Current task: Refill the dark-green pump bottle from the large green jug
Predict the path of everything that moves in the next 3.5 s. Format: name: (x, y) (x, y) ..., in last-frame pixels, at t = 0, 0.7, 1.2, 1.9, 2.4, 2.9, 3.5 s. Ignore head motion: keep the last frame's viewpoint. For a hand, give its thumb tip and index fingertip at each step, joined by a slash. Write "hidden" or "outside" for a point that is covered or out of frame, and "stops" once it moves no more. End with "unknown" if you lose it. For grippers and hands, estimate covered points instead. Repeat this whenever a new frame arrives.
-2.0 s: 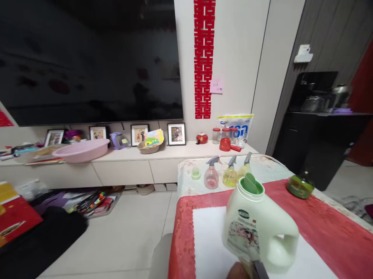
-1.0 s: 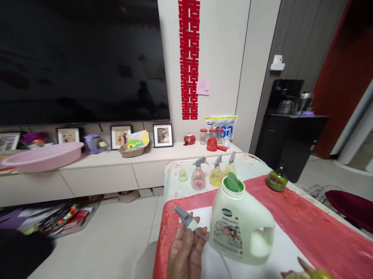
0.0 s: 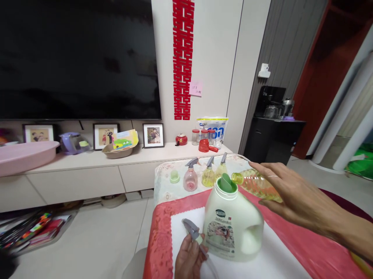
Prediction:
yellow ribbed spray bottle: (259, 184) (251, 181) (248, 177) (251, 158) (255, 160) outside outside
grey spray head with tube: (195, 233) (195, 234) (196, 234) (196, 234) (196, 235) (178, 229) (172, 237)
left hand: (197, 240)/(196, 232) (197, 241)/(197, 233) (199, 241)/(198, 233) (197, 242)/(199, 235) (197, 243)/(198, 236) (184, 232)/(181, 228) (180, 247)/(178, 232)
right hand: (260, 193)/(251, 165) (266, 175)/(239, 162) (267, 173)/(235, 162) (255, 166)/(234, 165) (257, 171)/(236, 164) outside/(280, 261) outside/(237, 275)

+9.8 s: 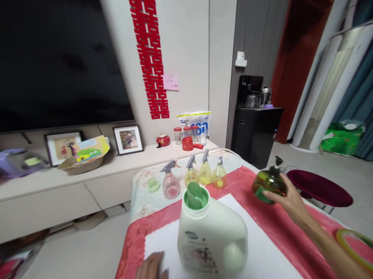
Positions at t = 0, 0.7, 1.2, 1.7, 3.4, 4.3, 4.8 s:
dark-green pump bottle: (242, 200) outside outside outside hidden hidden (240, 194)
black pump head with tube: (245, 182) outside outside outside hidden outside outside

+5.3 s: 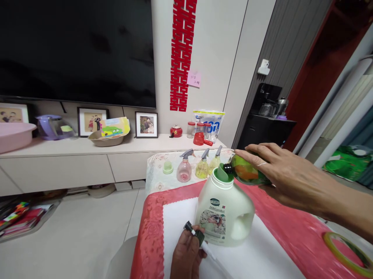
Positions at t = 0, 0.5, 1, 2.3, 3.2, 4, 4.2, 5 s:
dark-green pump bottle: (249, 168) (245, 164) (238, 157) (281, 243) outside outside outside outside
black pump head with tube: (198, 236) (198, 236) (198, 236) (183, 230) (202, 255) (208, 252) (210, 256) (209, 261)
left hand: (197, 234)/(196, 228) (198, 234)/(197, 228) (200, 234)/(198, 228) (182, 227)/(180, 222) (204, 262)/(199, 243) (212, 272)/(207, 246) (217, 277)/(212, 254) outside/(218, 258)
right hand: (266, 172)/(237, 153) (264, 166)/(227, 160) (249, 164)/(222, 163) (284, 262)/(271, 209) outside/(226, 249) outside/(222, 252) outside/(221, 254) outside/(222, 255)

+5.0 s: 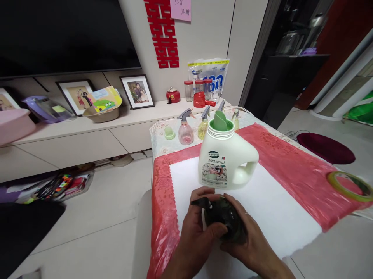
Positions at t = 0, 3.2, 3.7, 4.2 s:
dark-green pump bottle: (225, 220) (203, 139) stops
black pump head with tube: (203, 204) (203, 127) stops
left hand: (223, 221)/(217, 199) (209, 146)/(197, 132) (201, 159)/(191, 146) (201, 209)/(198, 200)

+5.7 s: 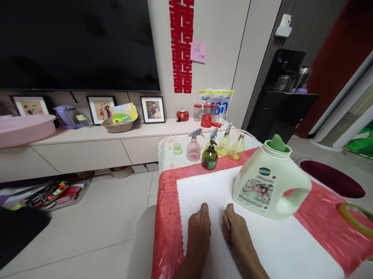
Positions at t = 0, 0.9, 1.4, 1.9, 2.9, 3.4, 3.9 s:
dark-green pump bottle: (210, 159) (210, 159) (210, 159) (210, 159) (206, 172) (203, 181) (213, 208)
black pump head with tube: (212, 145) (212, 145) (212, 145) (212, 145) (208, 153) (206, 158) (219, 192)

